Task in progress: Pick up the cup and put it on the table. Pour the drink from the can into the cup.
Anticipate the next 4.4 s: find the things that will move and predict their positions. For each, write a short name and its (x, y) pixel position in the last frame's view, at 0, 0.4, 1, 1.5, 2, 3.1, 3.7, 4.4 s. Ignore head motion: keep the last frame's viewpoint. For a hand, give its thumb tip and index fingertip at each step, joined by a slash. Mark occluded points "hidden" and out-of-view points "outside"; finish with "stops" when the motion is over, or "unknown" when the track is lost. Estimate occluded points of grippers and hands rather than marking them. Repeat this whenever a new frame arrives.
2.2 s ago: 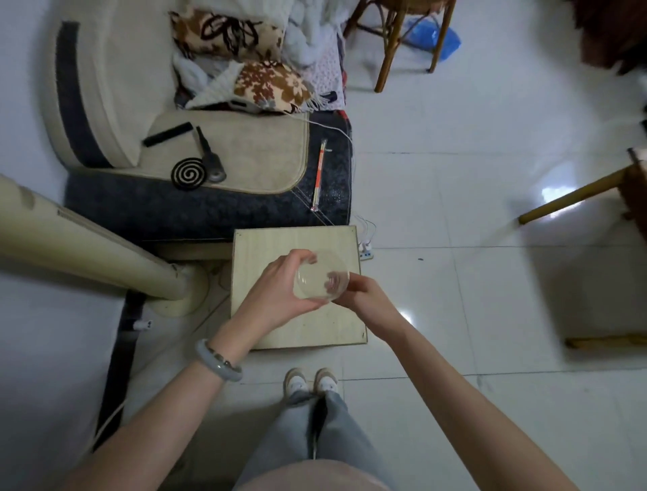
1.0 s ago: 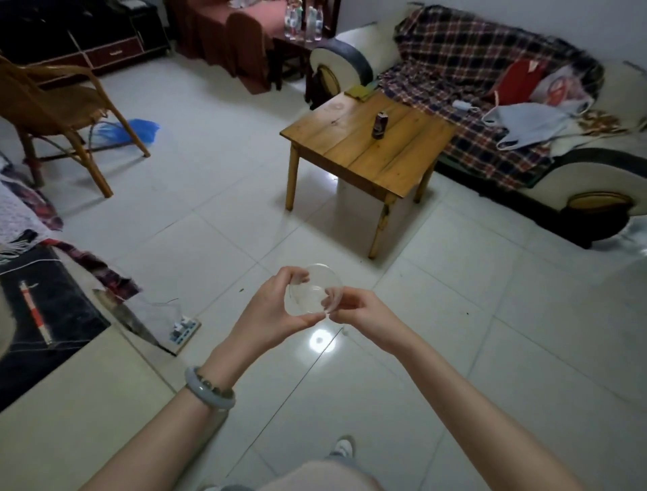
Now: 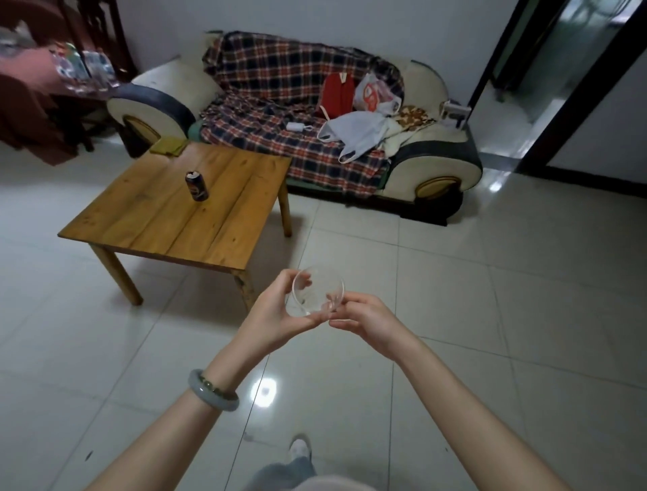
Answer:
clear plastic cup: (317, 292) (341, 216) (348, 148) (299, 117) (257, 94) (210, 147) (213, 164) (213, 164)
left hand: (333, 314)/(313, 277) (354, 225)/(337, 205) (362, 152)/(342, 140) (312, 119)/(294, 110) (267, 96)/(251, 88) (218, 146)/(204, 151) (222, 167)/(207, 167) (228, 172)/(210, 175)
right hand: (337, 316)/(323, 313) (352, 239)/(341, 240) (356, 164)/(348, 163) (310, 132)/(299, 134) (268, 107)/(256, 107) (218, 154)/(213, 153) (221, 169)/(213, 166) (223, 159)/(214, 161)

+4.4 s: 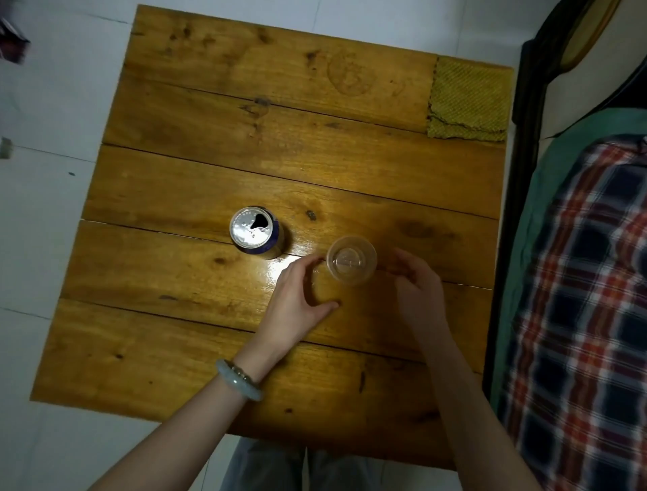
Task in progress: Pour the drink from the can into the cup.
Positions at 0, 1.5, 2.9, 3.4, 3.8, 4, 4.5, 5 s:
blue drink can: (257, 232) (252, 235) (323, 288) (436, 289) (448, 282) (443, 280) (414, 280) (410, 275)
left hand: (341, 304)/(321, 255) (274, 260)/(237, 221) (344, 325)/(309, 257) (412, 326)/(397, 258) (416, 320)/(412, 272) (410, 321)/(405, 276) (378, 324)/(378, 271) (365, 334)/(365, 274)
right hand: (397, 276)/(392, 248) (285, 281)/(283, 233) (318, 326)/(331, 279) (432, 338)/(455, 271) (403, 319)/(448, 260) (397, 311)/(440, 257) (376, 308)/(415, 252) (379, 297)/(412, 245)

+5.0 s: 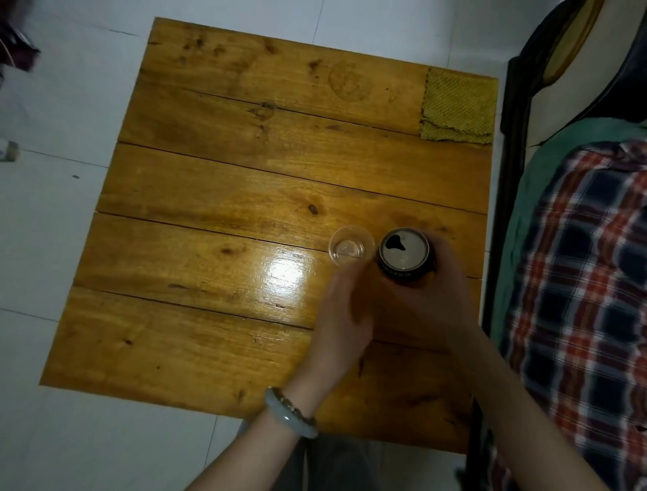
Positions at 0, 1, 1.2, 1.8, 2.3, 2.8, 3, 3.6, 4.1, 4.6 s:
left hand: (364, 313)/(365, 257) (364, 273)/(338, 223) (365, 269)/(348, 229) stops
right hand: (377, 275)/(407, 229) (387, 279)/(405, 232) (390, 280)/(407, 232) (391, 280)/(406, 232) (395, 280)/(406, 229) stops

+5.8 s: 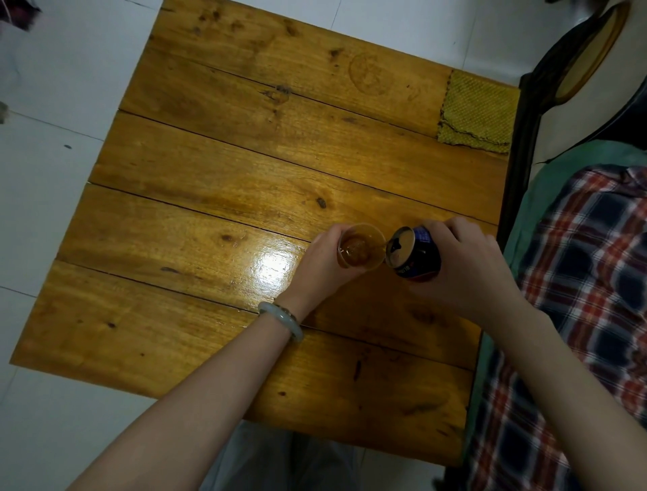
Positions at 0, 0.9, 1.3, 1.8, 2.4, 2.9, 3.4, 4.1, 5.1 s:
blue drink can: (413, 253) (413, 253) (413, 252) (408, 250) (407, 254) (406, 253) (406, 253) (406, 251) (292, 215)
left hand: (369, 268)/(355, 230) (369, 267)/(354, 231) (373, 267)/(358, 232) (374, 268)/(358, 232) (370, 271)/(356, 233) (368, 272)/(355, 232) (369, 271)/(355, 231) (368, 273)/(354, 231) (287, 260)/(272, 199)
right hand: (408, 282)/(419, 225) (408, 283)/(420, 227) (408, 281)/(421, 228) (404, 276)/(416, 226) (400, 279)/(414, 227) (401, 279)/(415, 225) (399, 277)/(415, 224) (396, 276)/(412, 225) (262, 249)/(290, 194)

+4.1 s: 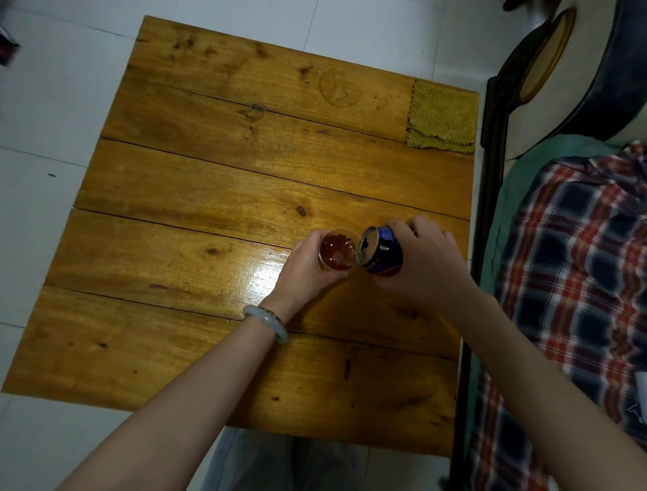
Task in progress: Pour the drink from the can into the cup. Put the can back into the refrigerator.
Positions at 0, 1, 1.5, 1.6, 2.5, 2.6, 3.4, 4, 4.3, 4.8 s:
blue drink can: (381, 250) (268, 224) (271, 236) (273, 236) (270, 238) (269, 238) (243, 283) hidden hidden hidden
left hand: (349, 274)/(333, 235) (267, 266)/(249, 210) (259, 259)/(254, 220) (258, 259)/(256, 219) (296, 260)/(257, 219) (295, 260)/(258, 220) (278, 328)/(232, 246) unknown
right hand: (374, 274)/(385, 225) (242, 258)/(266, 205) (250, 255)/(279, 216) (250, 256)/(280, 218) (342, 317)/(351, 284) (348, 312)/(358, 280) (312, 304)/(299, 296) outside unknown

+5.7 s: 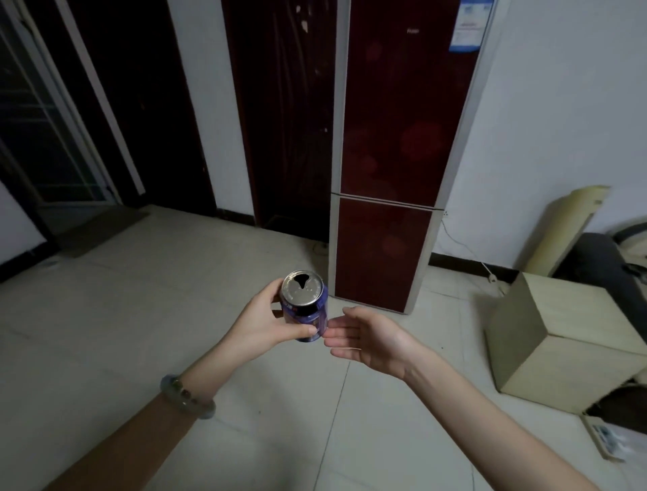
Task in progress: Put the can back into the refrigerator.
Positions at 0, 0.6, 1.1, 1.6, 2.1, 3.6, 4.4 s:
blue drink can: (304, 305) (297, 210) (295, 166) (309, 140) (318, 123) (307, 122) (317, 130)
dark red upper refrigerator door: (404, 96) (404, 96) (404, 96) (404, 96) (404, 96) (398, 96) (401, 111)
left hand: (313, 332)/(304, 286) (303, 223)/(299, 199) (296, 177)/(297, 160) (312, 148)/(311, 134) (321, 128)/(320, 118) (308, 126)/(310, 118) (315, 135)/(323, 126)
right hand: (341, 312)/(326, 328) (322, 219)/(311, 229) (315, 177)/(306, 183) (326, 151)/(318, 155) (333, 133)/(326, 138) (332, 123)/(334, 123) (334, 132)/(337, 135)

